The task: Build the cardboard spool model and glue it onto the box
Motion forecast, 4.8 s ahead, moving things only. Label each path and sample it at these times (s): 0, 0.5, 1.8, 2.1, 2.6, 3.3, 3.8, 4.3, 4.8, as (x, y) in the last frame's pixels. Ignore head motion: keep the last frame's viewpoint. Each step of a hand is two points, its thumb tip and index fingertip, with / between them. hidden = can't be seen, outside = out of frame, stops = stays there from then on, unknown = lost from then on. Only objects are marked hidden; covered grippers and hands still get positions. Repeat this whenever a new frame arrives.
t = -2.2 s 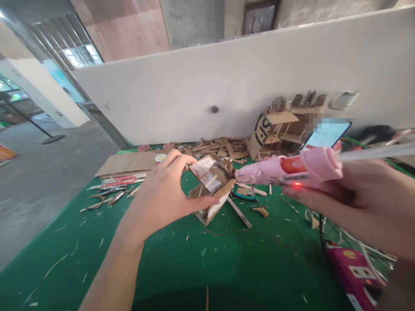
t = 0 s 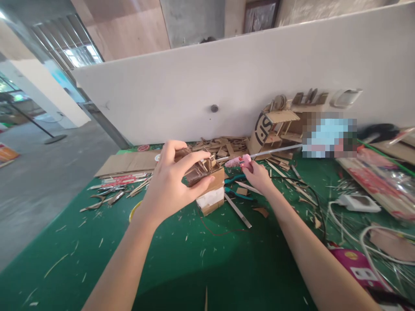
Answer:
pink hot glue gun: (239, 162) (239, 165) (272, 135) (277, 142) (283, 152) (283, 153) (282, 156) (285, 162) (284, 163)
small flat cardboard piece: (198, 170) (195, 177) (187, 163) (202, 161) (201, 158) stops
left hand: (207, 175)/(210, 158) (205, 180)/(208, 161) (180, 162)/(173, 146) (189, 169)/(191, 154) (189, 167)/(197, 153) (194, 171)/(201, 149) (194, 169)/(198, 155) (195, 166)/(198, 158) (192, 163)/(196, 159)
right hand: (244, 168)/(246, 169) (246, 176)/(252, 174) (257, 152)/(260, 144) (261, 153)/(254, 158) (276, 167)/(272, 182) (275, 170)/(267, 186) (274, 175)/(274, 187) (272, 183)/(282, 196) (269, 182)/(280, 194)

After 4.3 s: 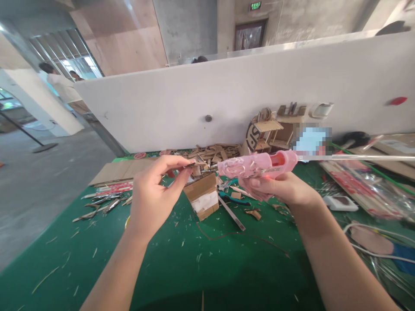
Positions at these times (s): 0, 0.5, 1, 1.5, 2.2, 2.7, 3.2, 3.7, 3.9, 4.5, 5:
pink hot glue gun: (258, 166) (257, 166) (257, 166) (256, 166) (246, 170) (247, 170) (248, 170) (248, 170) (245, 172) (247, 170) (248, 168)
small flat cardboard piece: (196, 164) (195, 163) (194, 162) (191, 162) (187, 163) stops
left hand: (189, 170)/(191, 164) (187, 168)/(190, 164) (185, 169)/(189, 164) (181, 169)/(186, 163) (176, 170)/(181, 165) stops
right hand: (248, 182)/(258, 193) (245, 181)/(256, 191) (246, 182)/(256, 190) (247, 182)/(254, 192) (241, 184)/(229, 188) (241, 184)/(227, 186) unknown

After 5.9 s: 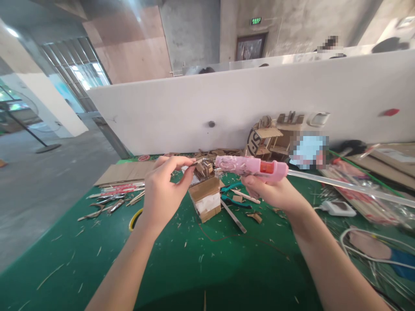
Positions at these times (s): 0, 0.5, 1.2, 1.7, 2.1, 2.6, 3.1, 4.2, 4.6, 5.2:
pink hot glue gun: (252, 168) (251, 169) (251, 170) (254, 160) (237, 164) (235, 170) (235, 170) (238, 168) stops
small flat cardboard piece: (197, 162) (197, 162) (197, 162) (195, 160) (187, 161) (179, 164) (182, 166) (180, 159) (181, 162) (184, 166)
left hand: (189, 169)/(193, 164) (189, 168)/(193, 164) (188, 168)/(193, 163) (187, 168)/(191, 162) (181, 164)/(185, 161) (168, 165)/(177, 166) (175, 169)/(180, 167) (178, 163)/(167, 137) (180, 167)/(173, 143) (184, 170)/(182, 151)
right hand: (241, 178)/(240, 187) (241, 178)/(243, 188) (241, 180)/(245, 191) (245, 165)/(237, 167) (240, 170)/(240, 167) (239, 175)/(239, 172) (238, 174)/(242, 175) (211, 175)/(200, 158) (203, 173)/(198, 163) (204, 170)/(200, 159)

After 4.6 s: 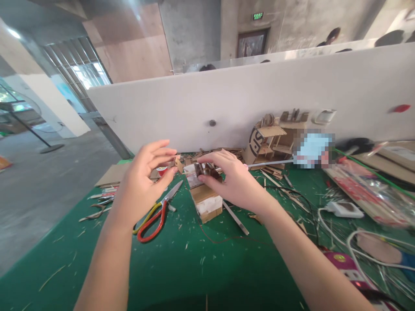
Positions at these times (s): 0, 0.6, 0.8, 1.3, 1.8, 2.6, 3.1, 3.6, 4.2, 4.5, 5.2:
small flat cardboard piece: (179, 164) (182, 168) (183, 168) (186, 168) (191, 170) (195, 172) (197, 171) (198, 170) (199, 170) (190, 175) (190, 178)
left hand: (177, 169)/(170, 144) (182, 173)/(180, 152) (183, 174)/(181, 153) (186, 175)/(185, 154) (190, 177)/(189, 157) (192, 177)/(195, 162) (196, 177)/(196, 165) (198, 174)/(196, 168) (199, 174)/(198, 166) (187, 174)/(189, 168) (186, 181)/(191, 171)
right hand: (203, 176)/(197, 165) (203, 173)/(199, 161) (204, 173)/(199, 161) (205, 173)/(200, 161) (205, 174)/(198, 161) (209, 171)/(202, 160) (209, 178)/(203, 159) (210, 186)/(204, 160) (208, 186)/(202, 159) (208, 187)/(200, 160) (207, 187)/(198, 158)

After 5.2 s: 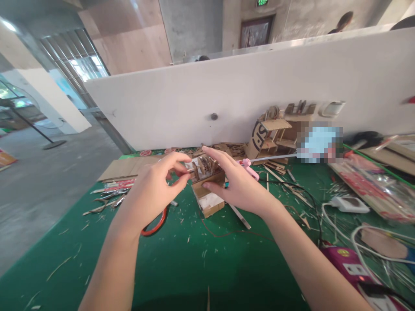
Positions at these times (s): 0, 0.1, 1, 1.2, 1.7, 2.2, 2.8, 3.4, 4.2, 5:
left hand: (188, 175)/(193, 164) (187, 175)/(195, 163) (196, 173)/(197, 172) (196, 173)/(197, 173) (193, 173)/(192, 170) (195, 173)/(194, 171) (195, 174)/(195, 173) (194, 175)/(195, 174) (198, 178)/(206, 154) (200, 181)/(197, 149)
right hand: (210, 182)/(200, 151) (211, 182)/(198, 153) (211, 183)/(197, 156) (210, 183)/(197, 157) (217, 177)/(204, 159) (218, 174)/(205, 160) (216, 169)/(207, 164) (216, 169)/(203, 168) (221, 169)/(203, 155) (209, 183)/(198, 174)

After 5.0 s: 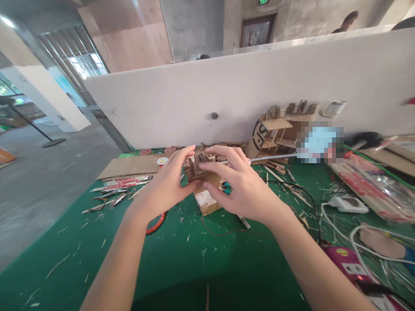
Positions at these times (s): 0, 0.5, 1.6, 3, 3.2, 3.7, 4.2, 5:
pink hot glue gun: (248, 162) (248, 162) (248, 162) (248, 162) (242, 164) (240, 163) (291, 121) (281, 147)
left hand: (200, 180)/(198, 148) (204, 180)/(200, 153) (212, 178)/(206, 159) (205, 174)/(211, 158) (205, 172)/(210, 154) (203, 171)/(210, 156) (208, 169)/(210, 157) (207, 170)/(211, 158)
right hand: (210, 182)/(199, 172) (213, 178)/(203, 163) (212, 178)/(213, 146) (246, 175)/(260, 178) (247, 171)/(254, 172) (244, 169)/(246, 168) (263, 147)/(267, 161) (252, 175)/(260, 179)

